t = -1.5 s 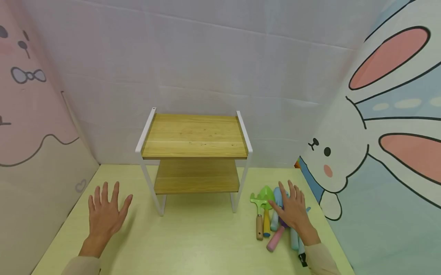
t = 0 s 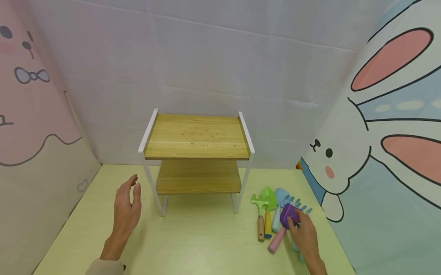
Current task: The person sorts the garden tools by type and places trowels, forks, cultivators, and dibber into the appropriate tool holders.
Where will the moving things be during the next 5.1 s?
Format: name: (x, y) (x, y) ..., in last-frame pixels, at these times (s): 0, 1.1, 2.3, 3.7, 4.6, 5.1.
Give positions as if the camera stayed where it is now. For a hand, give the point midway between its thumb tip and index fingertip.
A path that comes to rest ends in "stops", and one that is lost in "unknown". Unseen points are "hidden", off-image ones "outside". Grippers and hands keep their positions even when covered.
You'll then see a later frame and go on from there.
purple shovel with pink handle: (285, 228) (284, 227) (282, 226) (278, 216) (263, 217) (252, 221)
left hand: (136, 181) (149, 176) stops
right hand: (291, 215) (281, 233) (278, 230) (276, 222) (263, 226) (252, 229)

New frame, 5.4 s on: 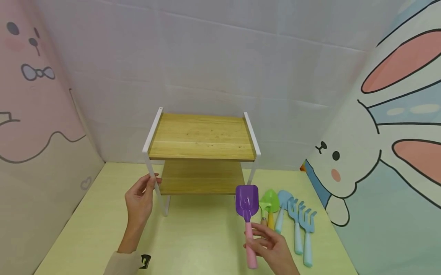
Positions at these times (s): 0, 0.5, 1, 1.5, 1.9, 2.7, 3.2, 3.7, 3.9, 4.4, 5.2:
purple shovel with pink handle: (248, 223) (240, 216) (233, 207) (227, 197) (220, 190) (205, 178) (196, 174) (190, 171) (187, 171) (182, 171) (178, 170)
right hand: (247, 231) (240, 225) (233, 216) (225, 204) (219, 196) (204, 184) (194, 179) (188, 175) (184, 174) (178, 175) (176, 172)

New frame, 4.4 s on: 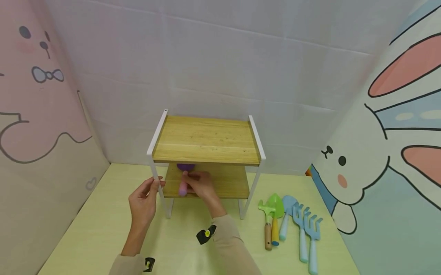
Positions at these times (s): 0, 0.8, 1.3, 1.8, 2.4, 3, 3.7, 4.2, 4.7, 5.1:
right hand: (182, 177) (179, 174) (181, 176) (179, 176) (182, 175) (191, 181) (202, 190) (211, 197) (223, 207) (233, 213)

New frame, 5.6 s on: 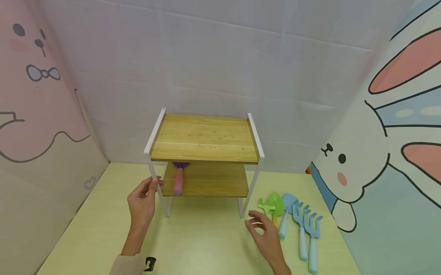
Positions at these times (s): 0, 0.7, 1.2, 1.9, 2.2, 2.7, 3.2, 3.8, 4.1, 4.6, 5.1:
green hand rake with wooden handle: (267, 218) (267, 218) (266, 222) (264, 224) (264, 225) (266, 226) (269, 222) (273, 214) (276, 210) (281, 204) (279, 201)
right hand: (246, 218) (260, 225) (266, 229) (264, 232) (262, 233) (265, 234) (269, 230) (271, 221) (274, 217) (278, 212) (277, 211)

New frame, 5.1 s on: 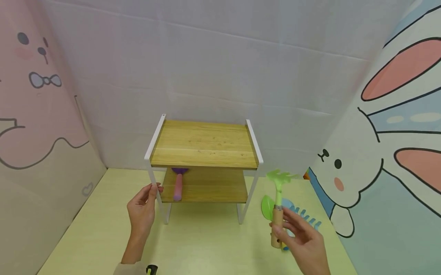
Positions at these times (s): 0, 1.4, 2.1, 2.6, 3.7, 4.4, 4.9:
green hand rake with wooden handle: (278, 206) (238, 177) (221, 164) (211, 154) (188, 145) (183, 141) (179, 137)
right hand: (276, 217) (237, 190) (222, 177) (211, 166) (185, 154) (176, 150) (175, 148)

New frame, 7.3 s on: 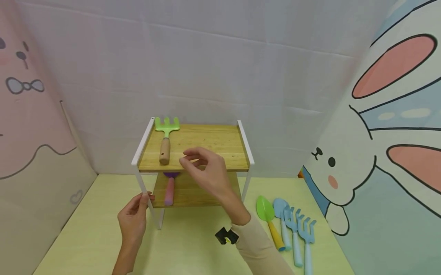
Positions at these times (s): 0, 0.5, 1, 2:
right hand: (181, 159) (190, 174) (201, 188) (230, 202)

